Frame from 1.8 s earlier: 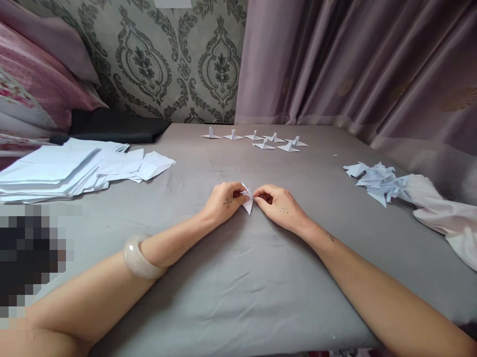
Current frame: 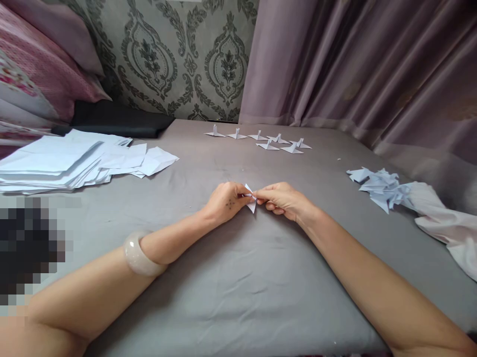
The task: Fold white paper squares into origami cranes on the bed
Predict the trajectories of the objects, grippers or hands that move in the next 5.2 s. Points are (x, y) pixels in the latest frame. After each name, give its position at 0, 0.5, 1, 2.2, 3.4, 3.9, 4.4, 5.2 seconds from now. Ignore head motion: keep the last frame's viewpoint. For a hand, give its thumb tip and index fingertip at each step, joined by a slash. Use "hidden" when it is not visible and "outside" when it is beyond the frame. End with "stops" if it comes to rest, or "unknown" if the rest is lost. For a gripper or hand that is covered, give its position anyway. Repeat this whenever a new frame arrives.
white origami crane: (251, 198) (252, 198) (253, 198) (252, 197) (242, 186) (240, 152) (246, 143) (247, 143)
left hand: (252, 198)/(254, 201) (253, 198)/(255, 201) (253, 199)/(256, 202) (250, 196)/(256, 202) (237, 186)/(233, 192) (236, 154)/(231, 156) (246, 143)/(240, 145) (248, 144)/(241, 146)
right hand: (252, 196)/(259, 200) (254, 198)/(259, 201) (257, 198)/(261, 201) (257, 196)/(254, 199) (264, 190)/(259, 179) (261, 191)/(257, 182) (258, 190)/(253, 183) (256, 191)/(251, 185)

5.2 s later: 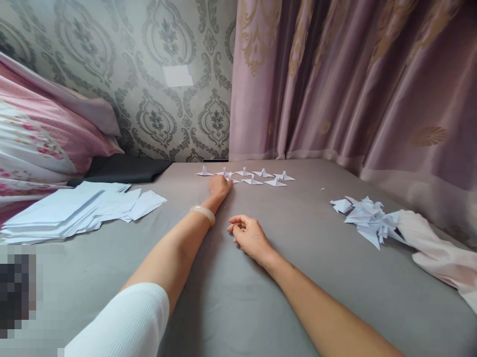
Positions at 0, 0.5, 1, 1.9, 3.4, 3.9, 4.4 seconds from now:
white paper square: (148, 203) (148, 203) (148, 203) (148, 203) (148, 198) (138, 177) (216, 226)
left hand: (232, 181)/(227, 183) (187, 176)/(187, 183) (131, 192)/(132, 195) (78, 206)/(82, 194) (137, 217)/(146, 200) (122, 183)/(135, 182) (206, 214)/(208, 218)
right hand: (233, 230)/(229, 223) (234, 231)/(230, 224) (235, 232)/(231, 225) (231, 229)/(233, 225) (229, 227)/(234, 224) (227, 225)/(232, 224) (236, 232)/(226, 212)

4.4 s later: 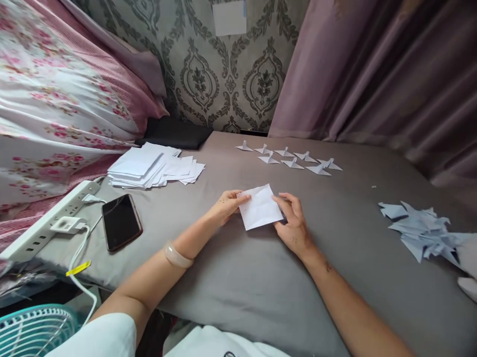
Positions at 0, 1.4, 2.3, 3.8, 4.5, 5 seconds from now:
white paper square: (259, 206) (259, 208) (261, 197) (256, 204) (256, 204) (254, 199)
left hand: (254, 196)/(253, 197) (248, 210)/(243, 210) (254, 196)/(257, 200) (250, 206)/(247, 211) (247, 213)/(251, 212) (245, 205)/(247, 205)
right hand: (277, 215)/(271, 197) (272, 211)/(278, 217) (285, 203)/(284, 193) (264, 209)/(266, 212) (269, 213)/(256, 205) (262, 206)/(256, 203)

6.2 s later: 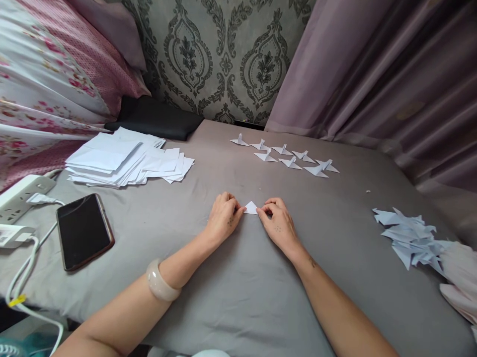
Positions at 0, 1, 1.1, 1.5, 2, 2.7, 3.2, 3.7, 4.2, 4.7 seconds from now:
left hand: (243, 208)/(239, 212) (231, 213)/(246, 212) (232, 214)/(249, 217) (245, 216)/(249, 214) (247, 210)/(247, 205) (250, 213)/(251, 206) (261, 232)/(254, 196) (242, 216)/(252, 202) (243, 206)/(247, 201) (242, 204)/(246, 203)
right hand: (259, 209)/(261, 215) (270, 213)/(267, 213) (267, 211)/(266, 212) (256, 222)/(257, 211) (261, 213)/(257, 207) (258, 218)/(257, 205) (259, 213)/(266, 200) (256, 217)/(260, 200) (256, 216)/(257, 213) (263, 214)/(261, 217)

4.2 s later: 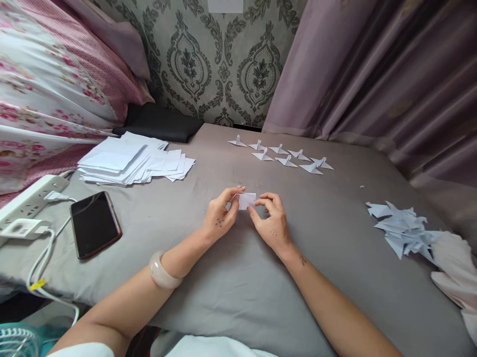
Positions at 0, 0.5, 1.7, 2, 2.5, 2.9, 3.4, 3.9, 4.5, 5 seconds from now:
left hand: (239, 198)/(243, 194) (238, 197)/(242, 196) (235, 205)/(228, 186) (251, 224)/(248, 215) (248, 215)/(247, 216) (249, 210)/(246, 212) (249, 210)/(246, 210) (251, 213)/(245, 210) (241, 206)/(250, 200) (248, 212)/(252, 215)
right hand: (252, 208)/(253, 206) (258, 206)/(256, 208) (263, 213)/(252, 213) (262, 217)/(252, 214) (261, 221)/(257, 216) (263, 215)/(261, 217) (266, 214)/(263, 215) (264, 223)/(249, 216) (262, 223)/(249, 213) (266, 225)/(250, 217)

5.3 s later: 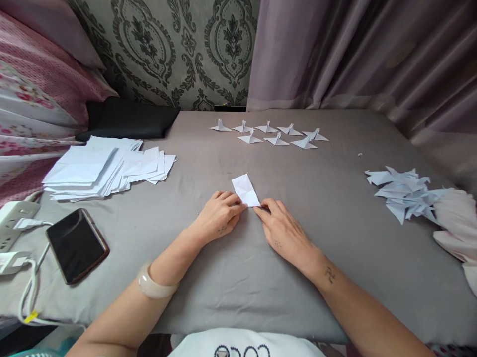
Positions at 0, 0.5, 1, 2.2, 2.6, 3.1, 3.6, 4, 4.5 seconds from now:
left hand: (240, 210)/(248, 208) (247, 218)/(256, 207) (245, 209)/(245, 207) (244, 209)/(240, 211) (240, 209)/(241, 196) (236, 200)/(237, 189) (244, 210)/(252, 209) (245, 214)/(255, 210) (245, 215)/(252, 212)
right hand: (267, 218)/(253, 212) (274, 218)/(259, 217) (255, 205)/(257, 202) (261, 208)/(259, 209) (260, 208)/(254, 209) (259, 213)/(249, 209) (266, 218)/(252, 214) (271, 216)/(260, 219) (263, 205)/(263, 202)

